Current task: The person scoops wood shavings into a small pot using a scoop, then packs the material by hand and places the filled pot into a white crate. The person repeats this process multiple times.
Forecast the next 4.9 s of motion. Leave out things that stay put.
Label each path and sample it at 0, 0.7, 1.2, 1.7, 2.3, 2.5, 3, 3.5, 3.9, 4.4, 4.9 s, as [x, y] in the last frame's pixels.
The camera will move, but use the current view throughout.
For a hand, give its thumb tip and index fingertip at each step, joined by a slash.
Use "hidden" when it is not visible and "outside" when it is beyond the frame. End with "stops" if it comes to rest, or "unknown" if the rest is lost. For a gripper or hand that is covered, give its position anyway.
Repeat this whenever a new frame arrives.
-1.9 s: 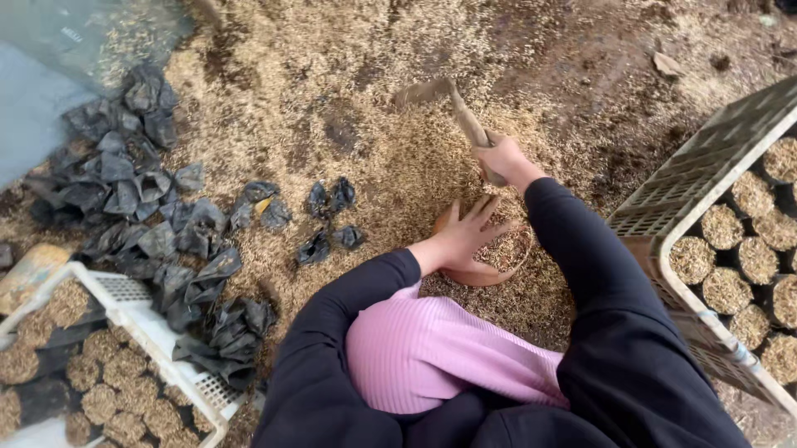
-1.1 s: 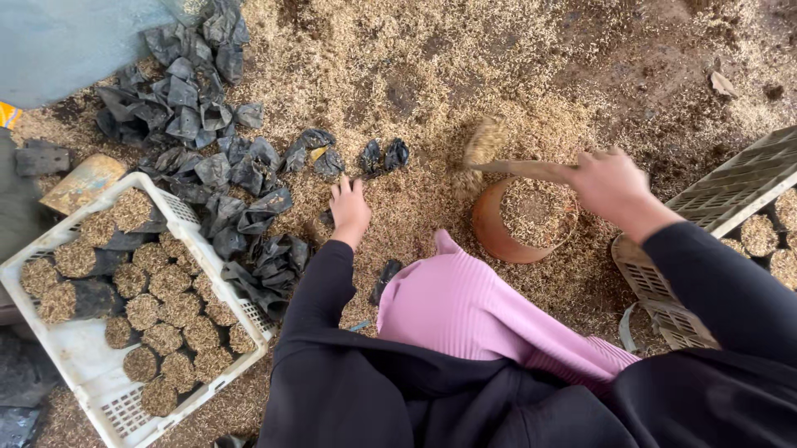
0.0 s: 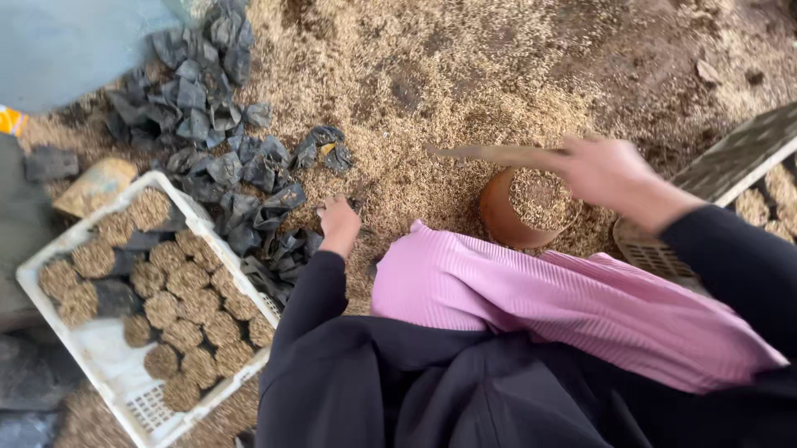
small hoe with wooden handle: [492, 154] [514, 160] [444, 220] [423, 249] [490, 200] [519, 162] [473, 168] [495, 137] [472, 139] [524, 165] [500, 182]
pair of crumpled black polybags: [346, 205] [342, 253] [322, 238] stops
small crumpled black polybag: [375, 265] [375, 265] [375, 265] [375, 265] [490, 214] [501, 191] [501, 191] [497, 204] [337, 258] [337, 258] hidden
crumpled black polybag: [305, 243] [305, 243] [305, 243] [301, 259] [302, 254] [302, 254] [302, 254] [302, 254] [302, 254] [302, 254] hidden
left hand: [354, 213]/[340, 194] [342, 264]/[341, 245] [337, 293]/[325, 277] [311, 278]/[294, 269] [366, 262]/[347, 233] [390, 246]/[372, 211] [450, 221]/[451, 203] [487, 223]/[499, 209] [416, 260]/[415, 235] [384, 260]/[375, 242] [380, 234]/[371, 227]
right hand: [571, 175]/[529, 148] [587, 174]/[551, 157] [508, 213]/[454, 212] [473, 248]/[459, 235] [549, 191]/[506, 194] [572, 168]/[531, 158] [516, 160]/[487, 158] [548, 138]/[515, 127] [520, 148]/[499, 132] [570, 166]/[537, 159] [532, 157]/[517, 165]

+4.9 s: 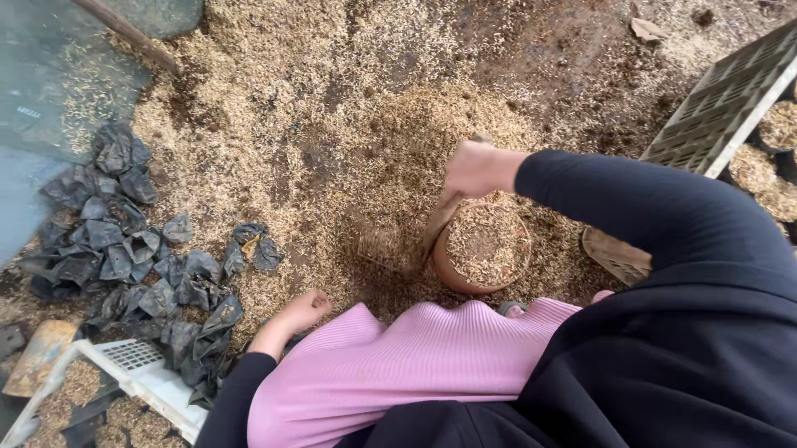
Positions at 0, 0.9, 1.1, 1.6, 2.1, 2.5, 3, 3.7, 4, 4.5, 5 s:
small hoe with wooden handle: [431, 233] [436, 179] [404, 184] [432, 155] [352, 141] [227, 183] [346, 85] [226, 119] [293, 55] [405, 71] [246, 88]
left hand: [334, 305]/[326, 296] [384, 242]/[356, 209] [384, 236]/[356, 208] [397, 224]/[358, 203] [345, 193]/[315, 190] [347, 198]/[322, 197] [351, 201]/[328, 199] stops
right hand: [456, 198]/[445, 206] [475, 180]/[459, 161] [461, 170]/[440, 162] [473, 164]/[469, 142] [399, 154]/[380, 133] [283, 157]/[256, 159] [385, 85]/[352, 75] [284, 113]/[281, 112] [323, 62]/[315, 47] [433, 90]/[433, 68] [298, 88]/[264, 83]

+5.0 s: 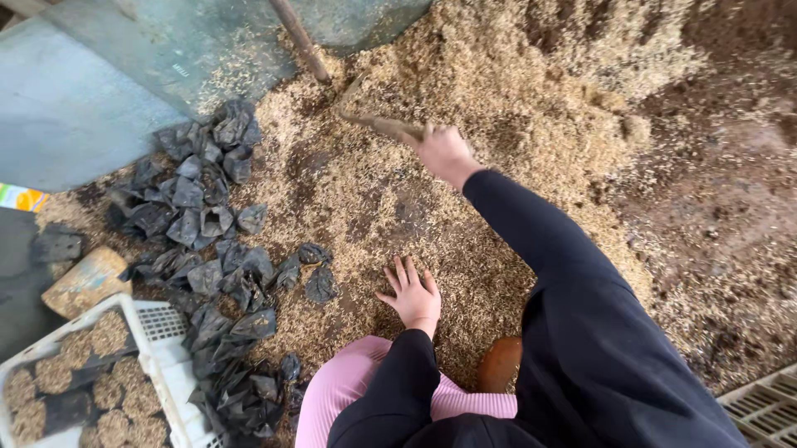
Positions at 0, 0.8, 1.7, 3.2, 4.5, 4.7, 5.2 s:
small hoe with wooden handle: [380, 126] [550, 177] [591, 34] [569, 64] [553, 54] [545, 106] [653, 184]
right hand: [428, 145]/[398, 126] [578, 221]/[555, 180] [562, 59]/[583, 56] [575, 133]/[596, 90] [530, 91]/[561, 54] [556, 157]/[564, 116] [684, 256]/[690, 217]

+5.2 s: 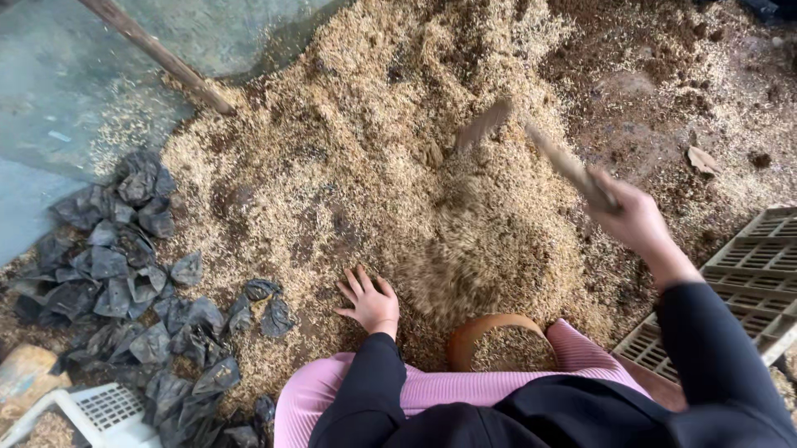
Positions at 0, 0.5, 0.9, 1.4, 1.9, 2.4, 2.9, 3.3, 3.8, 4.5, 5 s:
small hoe with wooden handle: [548, 147] [538, 151] [566, 203] [364, 107] [521, 203] [411, 90] [479, 182] [538, 144] [476, 80] [609, 161] [561, 236]
right hand: [587, 204]/[584, 169] [549, 206]/[562, 167] [609, 282]/[617, 234] [385, 151]/[383, 109] [593, 243]/[568, 201] [425, 138]/[433, 98] [532, 220]/[516, 185] [591, 217]/[592, 169] [477, 122]/[490, 79] [616, 238]/[637, 194] [581, 298]/[591, 247]

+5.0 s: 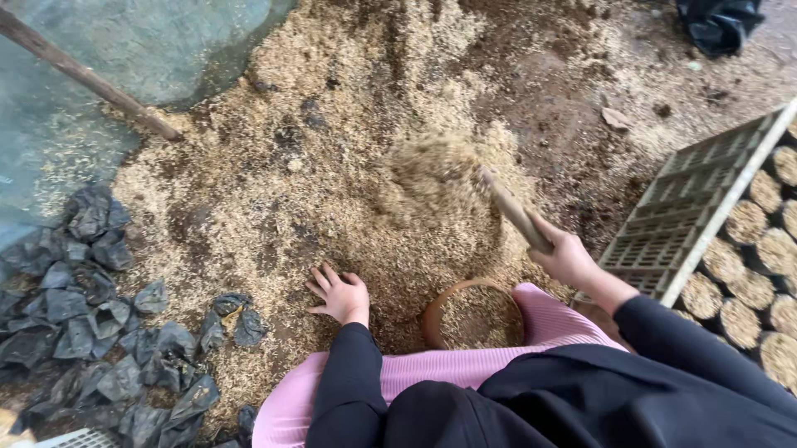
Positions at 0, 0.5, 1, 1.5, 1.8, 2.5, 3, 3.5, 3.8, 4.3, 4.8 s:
small hoe with wooden handle: [504, 202] [536, 199] [483, 74] [438, 2] [435, 39] [481, 19] [473, 36] [467, 149] [511, 113] [455, 174] [487, 33]
left hand: [345, 274]/[321, 261] [388, 225]/[353, 230] [366, 231]/[339, 227] [363, 235]/[336, 232] [364, 233]/[336, 232] [363, 234]/[335, 233] [361, 232]/[333, 230] [362, 223]/[335, 223] [380, 206]/[353, 209] [381, 222]/[342, 233] [387, 215]/[352, 229]
right hand: [532, 254]/[531, 207] [552, 274]/[565, 226] [519, 121]/[526, 94] [427, 7]/outside [455, 82]/[458, 48] [493, 74]/[510, 29] [451, 70]/[472, 45] [499, 196]/[490, 164] [544, 176]/[549, 139] [499, 219]/[493, 183] [464, 56]/[485, 30]

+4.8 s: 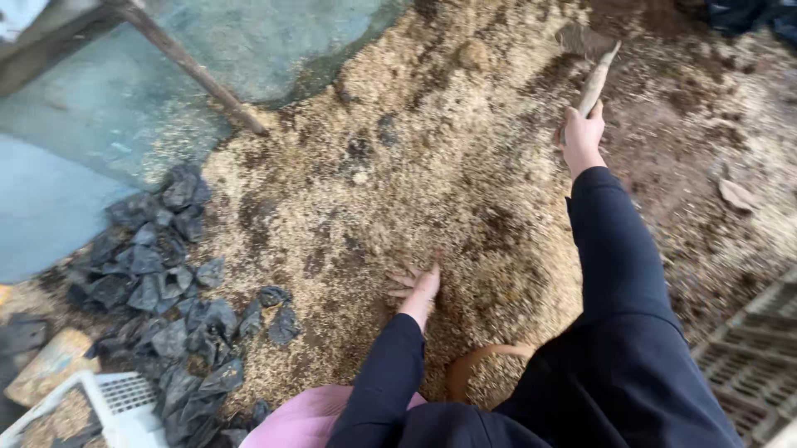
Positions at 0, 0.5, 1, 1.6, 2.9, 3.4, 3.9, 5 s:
small hoe with wooden handle: [596, 77] [495, 149] [584, 191] [569, 176] [572, 254] [622, 288] [652, 193] [482, 141]
left hand: [443, 246]/[406, 249] [434, 245]/[402, 249] [433, 227]/[417, 226] [473, 257]/[427, 245] [459, 238]/[433, 243] [518, 272]/[480, 244] [472, 269]/[431, 247] [472, 282]/[437, 253]
right hand: [564, 99]/[595, 73] [508, 184]/[511, 151] [630, 281]/[641, 232] [604, 237]/[607, 195] [581, 316]/[598, 270] [662, 409]/[684, 348] [626, 209]/[636, 199] [478, 181]/[489, 149]

